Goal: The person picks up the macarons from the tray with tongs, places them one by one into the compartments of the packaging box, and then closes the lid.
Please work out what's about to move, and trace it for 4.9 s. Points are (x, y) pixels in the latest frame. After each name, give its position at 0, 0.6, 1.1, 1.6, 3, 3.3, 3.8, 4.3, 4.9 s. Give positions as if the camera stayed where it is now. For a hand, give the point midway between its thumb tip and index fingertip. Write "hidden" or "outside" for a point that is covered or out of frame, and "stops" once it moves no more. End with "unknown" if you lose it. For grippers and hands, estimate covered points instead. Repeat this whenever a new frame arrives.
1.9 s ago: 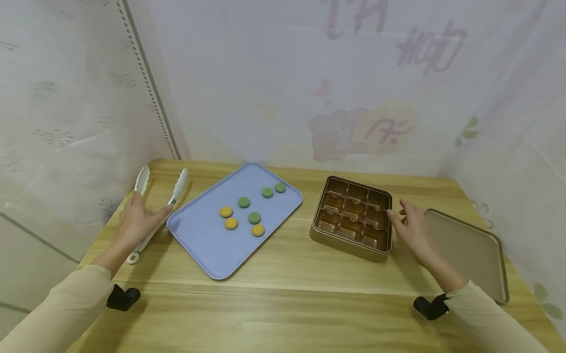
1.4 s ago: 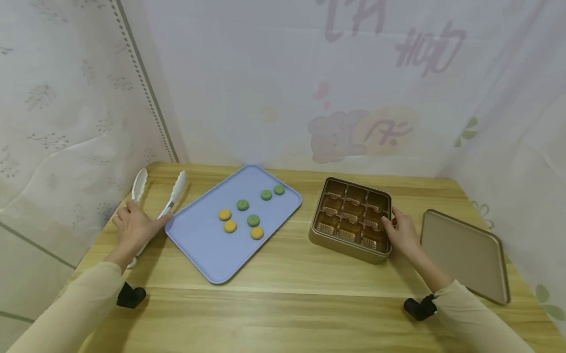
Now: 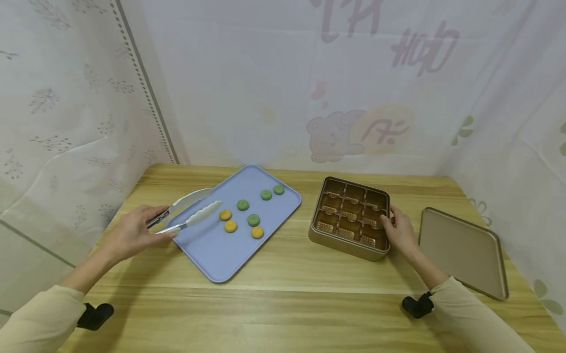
white-tipped metal tongs: (165, 223) (168, 228) (172, 227) (173, 226) (247, 213) (274, 218) (284, 217) (287, 216) (280, 216)
yellow macaron: (225, 215) (225, 215) (225, 215) (226, 214) (298, 204) (322, 214) (330, 217) (330, 218) (322, 226)
left hand: (163, 223) (168, 230) (172, 229) (173, 229) (245, 215) (271, 220) (282, 220) (286, 219) (278, 218)

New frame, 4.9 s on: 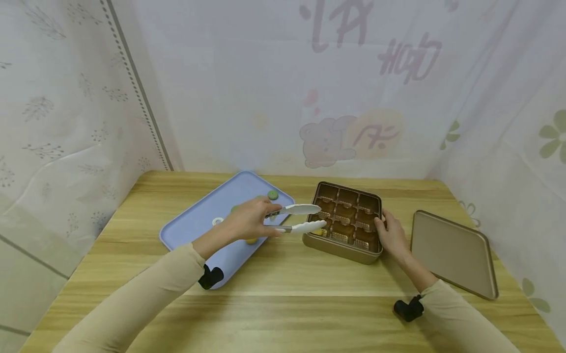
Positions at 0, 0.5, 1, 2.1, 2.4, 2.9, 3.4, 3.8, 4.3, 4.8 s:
white-tipped metal tongs: (274, 220) (205, 235) (171, 252) (173, 250) (174, 246) (222, 225) (281, 224) (297, 226) (303, 225) (302, 225)
yellow macaron: (225, 231) (225, 231) (225, 231) (225, 230) (226, 224) (273, 209) (330, 219) (343, 226) (347, 227) (343, 238)
left hand: (273, 222) (205, 235) (172, 252) (173, 251) (176, 245) (222, 226) (280, 226) (298, 230) (305, 229) (303, 229)

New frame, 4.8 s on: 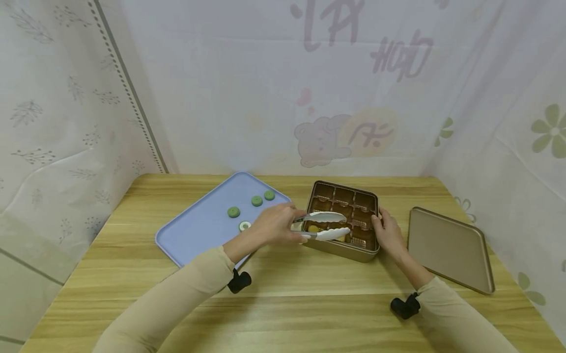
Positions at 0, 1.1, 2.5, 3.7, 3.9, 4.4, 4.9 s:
white-tipped metal tongs: (298, 225) (197, 254) (196, 254) (291, 228) (304, 229) (318, 231) (321, 232)
yellow macaron: (248, 238) (248, 238) (248, 238) (340, 222) (352, 226) (364, 232) (364, 234)
left hand: (299, 229) (198, 253) (197, 256) (289, 231) (302, 233) (319, 235) (322, 236)

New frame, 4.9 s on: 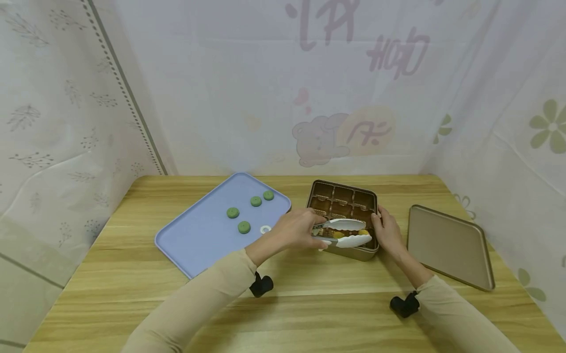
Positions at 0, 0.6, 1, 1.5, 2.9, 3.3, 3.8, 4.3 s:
white-tipped metal tongs: (320, 231) (318, 236) (302, 241) (236, 242) (197, 246) (197, 246) (202, 241) (232, 225)
green macaron: (244, 227) (244, 227) (244, 227) (244, 227) (244, 227) (243, 226) (248, 219) (278, 205)
left hand: (321, 235) (317, 239) (300, 243) (235, 242) (195, 247) (196, 247) (201, 241) (231, 224)

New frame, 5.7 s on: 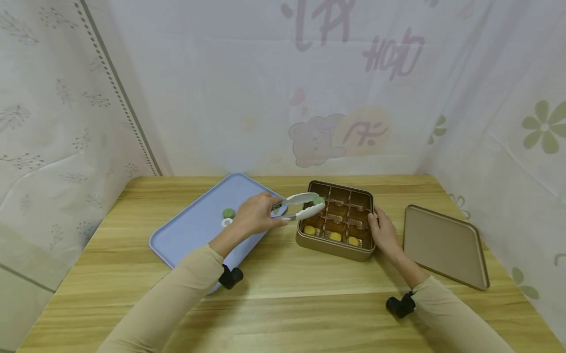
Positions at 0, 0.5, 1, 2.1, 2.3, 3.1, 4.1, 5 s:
white-tipped metal tongs: (279, 211) (280, 210) (271, 214) (190, 231) (185, 233) (186, 234) (214, 221) (282, 214)
green macaron: (318, 201) (316, 207) (314, 214) stops
green macaron: (228, 213) (228, 213) (228, 213) (228, 213) (228, 213) (228, 213) (256, 198) (325, 201)
left hand: (278, 213) (280, 213) (270, 214) (189, 230) (183, 232) (183, 235) (212, 220) (281, 215)

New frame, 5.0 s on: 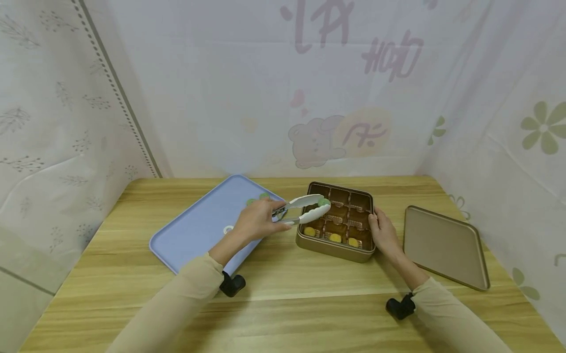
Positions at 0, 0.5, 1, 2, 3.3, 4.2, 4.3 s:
white-tipped metal tongs: (282, 216) (296, 217) (300, 217) (278, 219) (211, 221) stops
green macaron: (325, 202) (337, 207) (339, 212) (337, 220) stops
left hand: (281, 216) (296, 218) (299, 220) (277, 218) (208, 220) (211, 217) (211, 217)

